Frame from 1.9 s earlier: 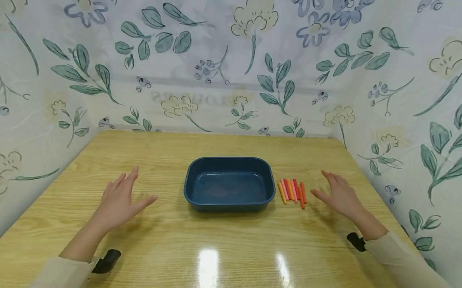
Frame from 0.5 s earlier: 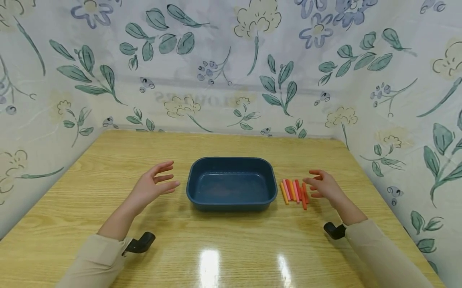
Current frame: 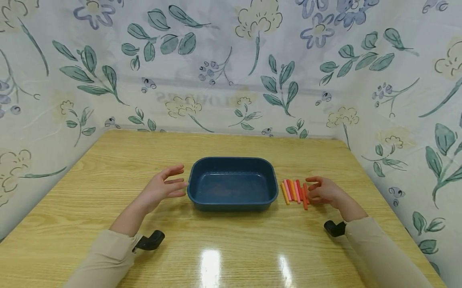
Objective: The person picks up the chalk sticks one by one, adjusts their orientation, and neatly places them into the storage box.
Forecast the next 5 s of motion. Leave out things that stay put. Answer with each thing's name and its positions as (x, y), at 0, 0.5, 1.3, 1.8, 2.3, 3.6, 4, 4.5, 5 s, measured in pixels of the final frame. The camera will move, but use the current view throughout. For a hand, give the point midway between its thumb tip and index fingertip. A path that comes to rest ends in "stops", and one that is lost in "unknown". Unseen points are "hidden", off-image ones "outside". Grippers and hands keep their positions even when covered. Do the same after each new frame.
orange chalk stick: (307, 194) (306, 193) (307, 186) (301, 178) (295, 170) (266, 154) (254, 151) (239, 152) (223, 157)
right hand: (293, 187) (292, 189) (294, 178) (288, 172) (281, 164) (253, 149) (241, 147) (226, 148) (211, 153)

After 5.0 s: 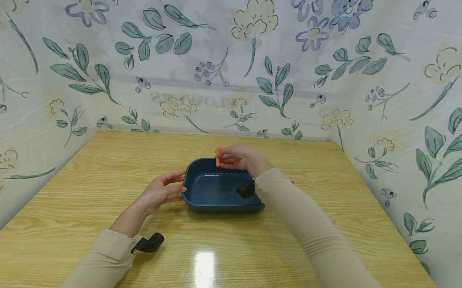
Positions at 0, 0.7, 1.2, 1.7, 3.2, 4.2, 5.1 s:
orange chalk stick: (218, 158) (200, 170) (202, 181) (203, 183) (201, 187) stops
right hand: (206, 154) (188, 168) (190, 178) (192, 181) (191, 168) (216, 188) (249, 207)

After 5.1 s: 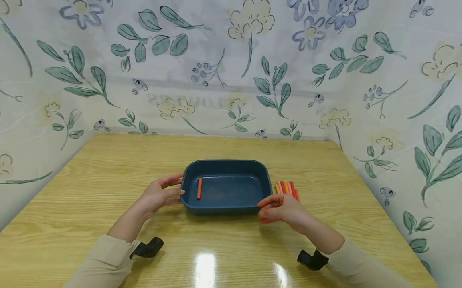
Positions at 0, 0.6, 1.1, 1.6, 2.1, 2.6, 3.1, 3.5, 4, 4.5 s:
orange chalk stick: (297, 197) (297, 197) (297, 197) (298, 200) (301, 201) (297, 190) (288, 182) (276, 177) (259, 173) (241, 168)
right hand: (248, 208) (276, 200) (285, 195) (284, 196) (285, 194) (285, 184) (277, 176) (266, 171) (248, 167) (229, 163)

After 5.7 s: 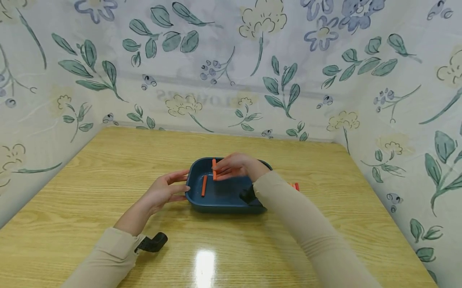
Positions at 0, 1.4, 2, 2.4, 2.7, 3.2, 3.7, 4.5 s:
orange chalk stick: (214, 169) (208, 185) stops
right hand: (202, 168) (196, 172) (188, 173) (191, 183) (202, 189) (224, 200) (244, 211) (277, 204)

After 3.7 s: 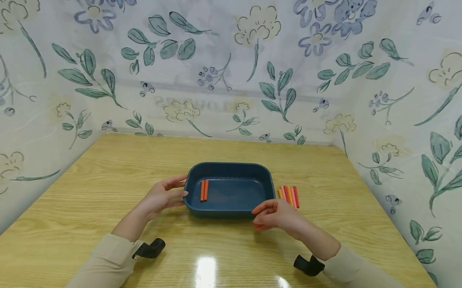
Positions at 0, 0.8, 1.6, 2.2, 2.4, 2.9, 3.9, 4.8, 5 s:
red chalk stick: (296, 197) (296, 197) (296, 197) (296, 196) (298, 195) (299, 190) (291, 179) (269, 168) (263, 166)
right hand: (242, 215) (275, 207) (287, 191) (283, 193) (285, 192) (287, 184) (280, 173) (258, 163) (252, 162)

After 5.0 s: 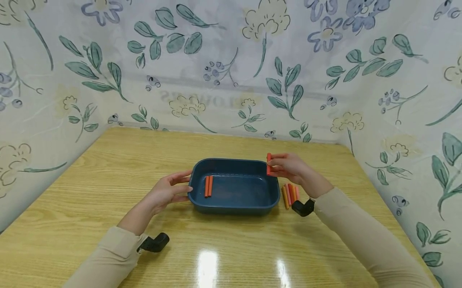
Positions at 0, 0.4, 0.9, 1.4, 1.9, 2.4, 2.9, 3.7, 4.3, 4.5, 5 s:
red chalk stick: (269, 164) (256, 162) (241, 161) (227, 163) (217, 170) (216, 179) (214, 185) stops
right hand: (257, 159) (244, 157) (229, 157) (215, 161) (204, 169) (204, 178) (204, 183) (203, 174) (203, 175) (206, 176) (219, 179)

